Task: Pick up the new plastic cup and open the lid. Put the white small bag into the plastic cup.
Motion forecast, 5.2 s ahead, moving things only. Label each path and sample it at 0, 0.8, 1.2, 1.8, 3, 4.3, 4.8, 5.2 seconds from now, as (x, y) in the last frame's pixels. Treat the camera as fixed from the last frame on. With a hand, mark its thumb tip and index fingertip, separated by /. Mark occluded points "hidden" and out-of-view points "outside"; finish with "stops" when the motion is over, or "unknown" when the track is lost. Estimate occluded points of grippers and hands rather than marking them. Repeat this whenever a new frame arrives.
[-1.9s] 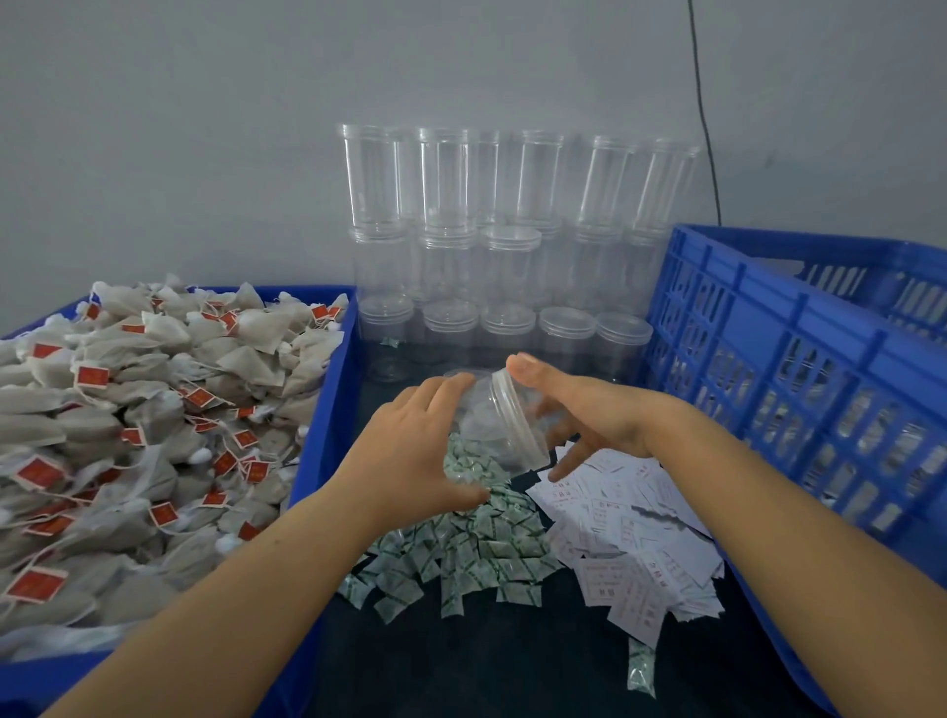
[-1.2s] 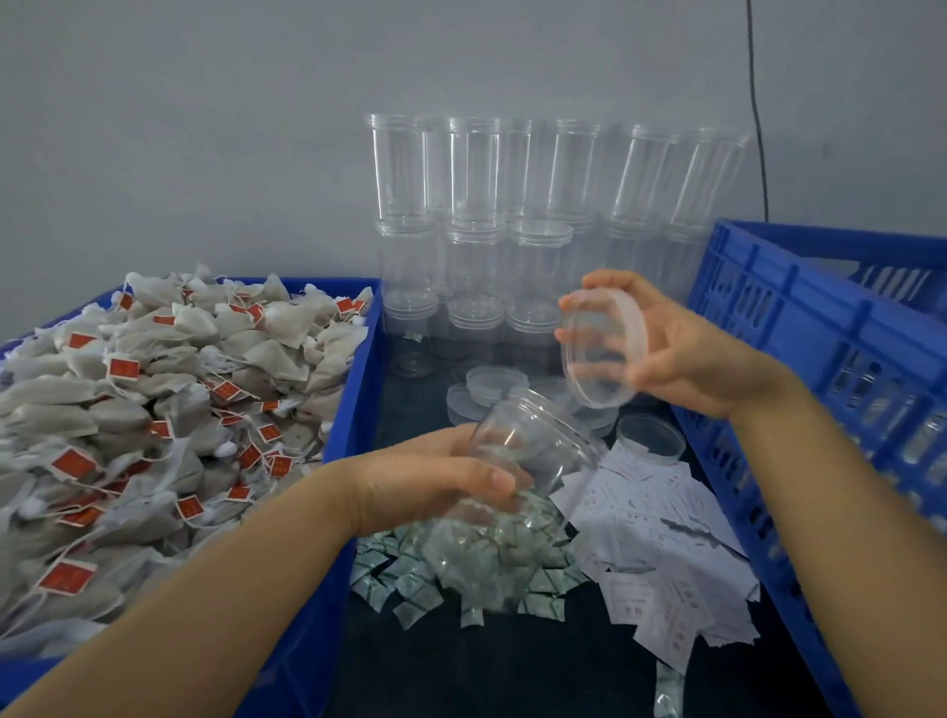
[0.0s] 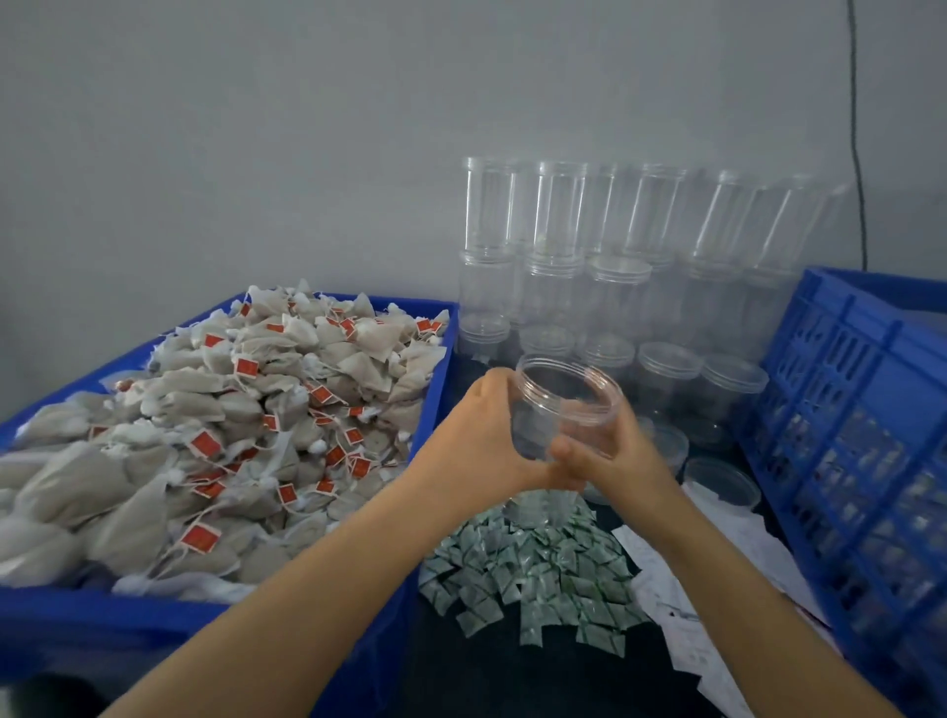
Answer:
clear plastic jar: (562, 429) (468, 593) (478, 589) stops
clear plastic lid: (603, 430) (582, 454) stops
white tea bag with red tag: hidden hidden (186, 390) (208, 372) (482, 613) stops
white tea bag with red tag: hidden hidden hidden hidden hidden (239, 477) (380, 401) (490, 469)
left hand: (594, 480)/(541, 385) (220, 424)/(210, 397) (218, 411)/(222, 397) (197, 357)/(204, 367) (491, 482)/(487, 465) (245, 456)/(231, 469) (405, 377)/(393, 376) (512, 451)/(503, 447)
right hand: (533, 440)/(570, 366) (437, 660)/(489, 512) (450, 645)/(493, 514) (450, 646)/(495, 515) stops

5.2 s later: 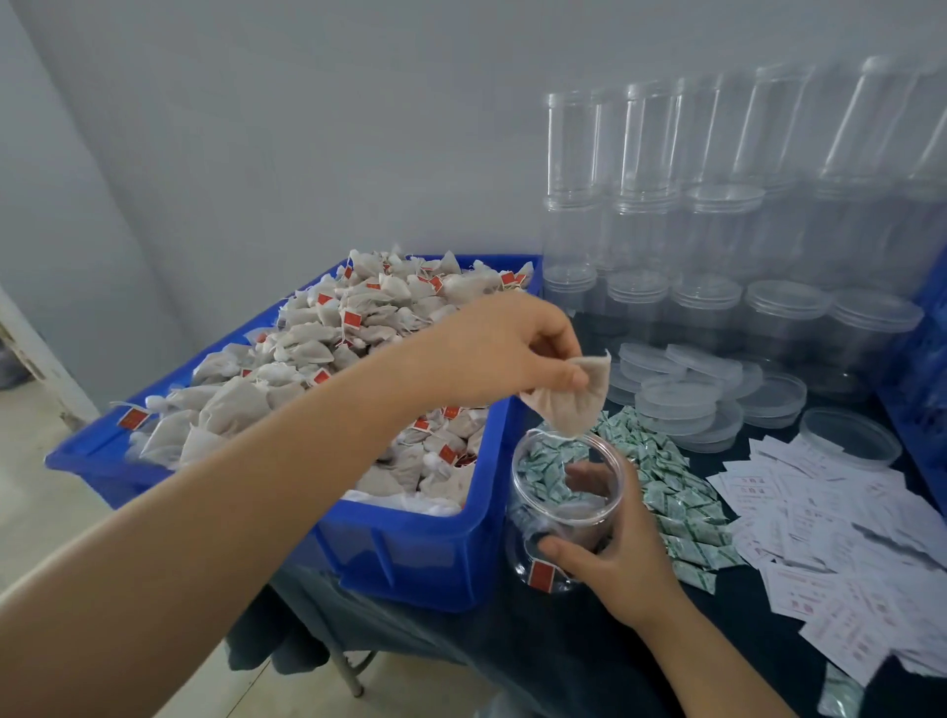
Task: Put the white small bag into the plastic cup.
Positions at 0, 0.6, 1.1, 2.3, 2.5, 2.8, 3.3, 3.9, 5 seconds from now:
white tea bag with red tag: (570, 394) (562, 525) (564, 524) hidden hidden hidden hidden hidden hidden
white tea bag with red tag: hidden hidden (386, 436) (571, 467) (565, 520) (564, 521) (562, 521) (563, 520) hidden
white tea bag with red tag: hidden hidden hidden hidden hidden hidden (389, 478) (428, 402) (568, 498)
left hand: (592, 377)/(583, 374) (415, 398)/(420, 379) (392, 450)/(396, 424) (566, 460)/(584, 438) (538, 396)/(563, 351) (430, 458)/(446, 433) (393, 489)/(383, 478) (435, 389)/(426, 389) (401, 403)/(404, 389)

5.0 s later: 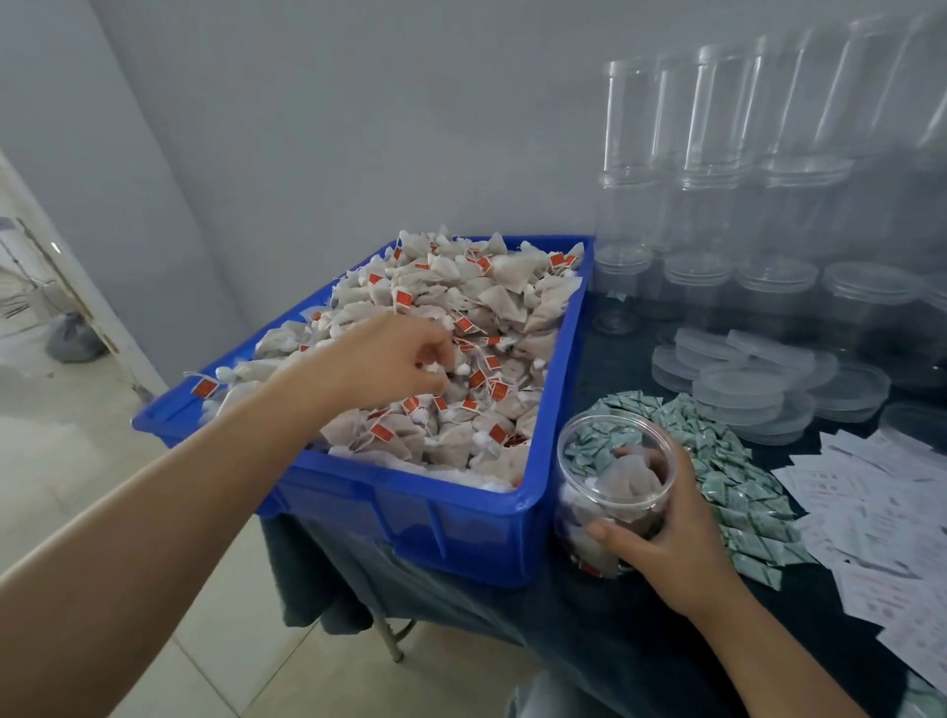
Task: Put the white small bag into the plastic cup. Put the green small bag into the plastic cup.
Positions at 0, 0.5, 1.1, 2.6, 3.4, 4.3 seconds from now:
clear plastic jar: (610, 494) (611, 493) (610, 495) (806, 531) (797, 537) outside
white tea bag with red tag: hidden (402, 440) (468, 383) (821, 502) (806, 505) outside
small green sachet: hidden hidden hidden (646, 458) (755, 411) hidden
left hand: (454, 381)/(458, 367) (399, 435)/(401, 436) (483, 371)/(474, 366) (650, 465)/(635, 447) (758, 398)/(756, 395) (893, 494)/(871, 470)
right hand: (581, 542)/(631, 423) (584, 542)/(626, 433) (582, 543)/(630, 426) (746, 568)/(849, 468) (762, 573)/(808, 473) (904, 637)/outside

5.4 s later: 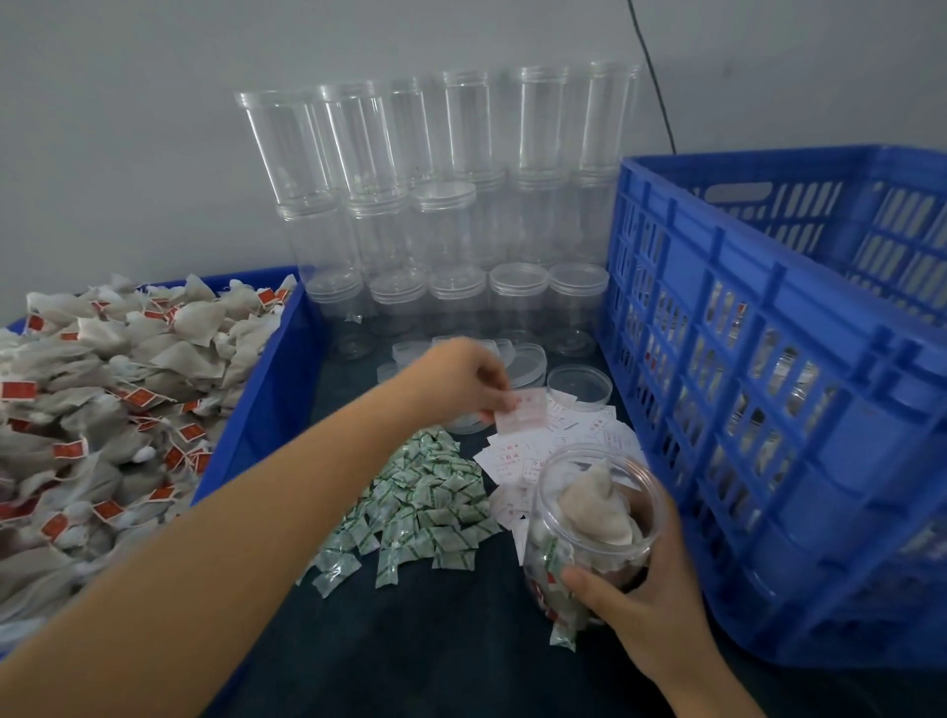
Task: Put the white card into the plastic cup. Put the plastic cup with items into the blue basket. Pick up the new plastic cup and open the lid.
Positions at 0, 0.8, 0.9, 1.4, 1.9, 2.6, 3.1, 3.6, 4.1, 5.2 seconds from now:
clear plastic jar: (587, 539) (569, 554) (566, 550) (585, 493) (830, 68) (803, 244) (790, 285) hidden hidden hidden
white tea bag with red tag: (595, 505) (576, 511) (574, 509) (719, 264) (872, 5) hidden hidden hidden hidden hidden
white card with red print: (521, 410) (560, 584) (560, 581) (582, 518) (805, 59) (796, 259) hidden hidden hidden hidden
clear plastic jar: (450, 235) (450, 235) (450, 235) (450, 235) (450, 235) (450, 235) (450, 235) (450, 235) (450, 234) (373, 425)
clear plastic lid: (444, 194) (444, 194) (444, 194) (444, 194) (444, 194) (444, 194) (444, 194) (444, 194) (447, 194) (432, 429)
left hand: (517, 403)/(506, 404) (569, 386)/(549, 410) (548, 390)/(538, 420) (499, 376)/(537, 444) (600, 320)/(607, 373) (599, 266)/(604, 302) (593, 267)/(585, 304) (476, 338)/(470, 363) (371, 379)/(369, 404) (329, 469)/(373, 393)
right hand: (559, 590)/(607, 463) (533, 586)/(605, 416) (525, 577)/(570, 387) (541, 490)/(509, 359) outside (777, 237)/(800, 182) (793, 276)/(793, 276) (541, 129)/(549, 94) (409, 211)/(464, 182) (408, 371)/(400, 443)

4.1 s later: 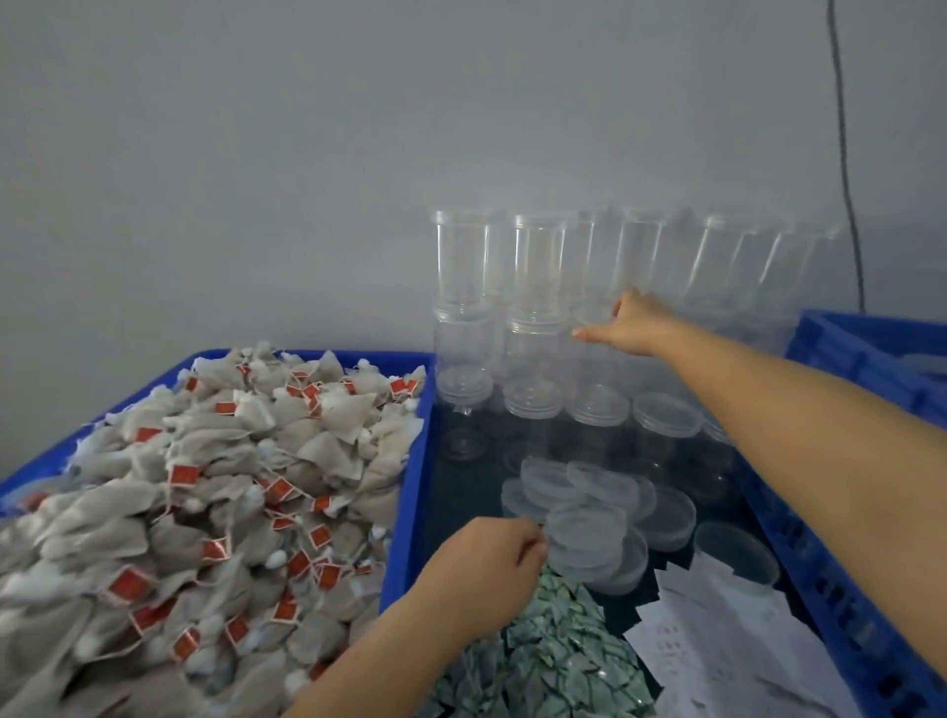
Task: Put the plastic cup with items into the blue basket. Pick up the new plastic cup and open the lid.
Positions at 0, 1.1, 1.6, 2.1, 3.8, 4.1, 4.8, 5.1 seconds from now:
clear plastic jar: (604, 360) (538, 591) (565, 670) (578, 625) (555, 630) (489, 502) (453, 480) (472, 503)
clear plastic lid: (607, 320) (607, 616) (647, 682) (656, 656) (681, 613) (575, 553) (521, 555) (499, 556)
left hand: (544, 535)/(532, 561) (492, 644)/(554, 560) outside/(579, 581) (529, 648)/(609, 575) (587, 711)/(555, 540) (548, 555)/(443, 446) (507, 519)/(400, 436) (528, 548)/(433, 457)
right hand: (569, 333)/(620, 307) (591, 538)/(556, 611) outside/(599, 572) (644, 597)/(591, 619) (688, 631)/(629, 505) (528, 574)/(579, 515) (461, 521)/(475, 486) (536, 486)/(531, 469)

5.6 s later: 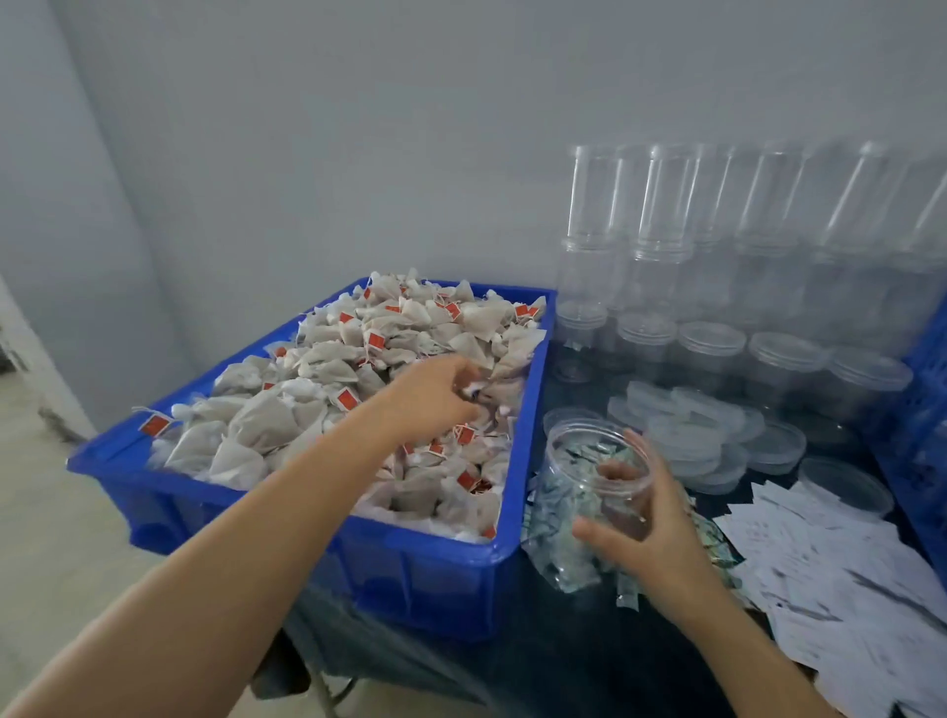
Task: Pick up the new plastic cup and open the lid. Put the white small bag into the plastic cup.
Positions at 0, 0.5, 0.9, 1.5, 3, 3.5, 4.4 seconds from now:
clear plastic jar: (586, 503) (576, 552) stops
white tea bag with red tag: hidden (399, 394) (414, 393) (575, 451) (575, 584) (575, 590) hidden
white tea bag with red tag: hidden hidden hidden hidden (447, 378) (587, 488) (580, 583)
left hand: (483, 409)/(483, 369) (404, 419)/(410, 408) (431, 393)/(429, 390) (598, 442)/(588, 440) (450, 359)/(448, 370) (604, 456)/(606, 445) (461, 493)/(461, 484)
right hand: (570, 540)/(624, 427) (544, 610)/(603, 484) (545, 611)/(605, 483) (549, 604)/(603, 481) (544, 606)/(602, 481) (547, 608)/(598, 481) (543, 599)/(603, 482)

